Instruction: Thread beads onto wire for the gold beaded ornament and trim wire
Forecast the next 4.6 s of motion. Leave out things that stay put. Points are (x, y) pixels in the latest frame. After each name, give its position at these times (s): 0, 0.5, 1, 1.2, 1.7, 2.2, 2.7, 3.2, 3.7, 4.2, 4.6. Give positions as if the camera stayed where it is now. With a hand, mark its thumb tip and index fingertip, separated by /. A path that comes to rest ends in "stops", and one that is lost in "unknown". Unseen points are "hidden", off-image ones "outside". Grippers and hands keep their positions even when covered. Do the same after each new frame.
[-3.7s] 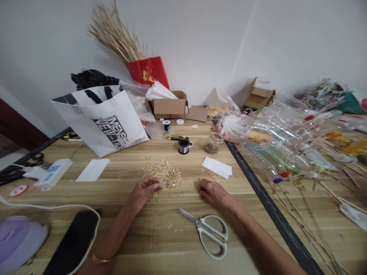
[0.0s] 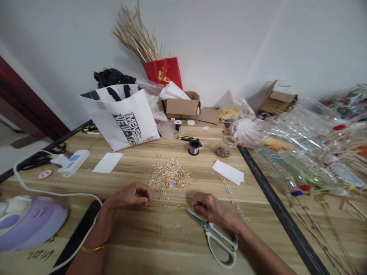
thin wire strung with gold beads: (171, 205) (165, 207) (169, 206) (176, 204) (183, 203) (186, 201) stops
right hand: (198, 208)/(194, 211) (192, 206)/(189, 211) (190, 205)/(188, 209) (191, 204)/(188, 208) (188, 203)/(186, 203) (192, 200)/(187, 198) (189, 203)/(183, 202) (189, 200)/(188, 201) (190, 197)/(188, 199) (188, 197)/(187, 202) (186, 198)/(185, 205)

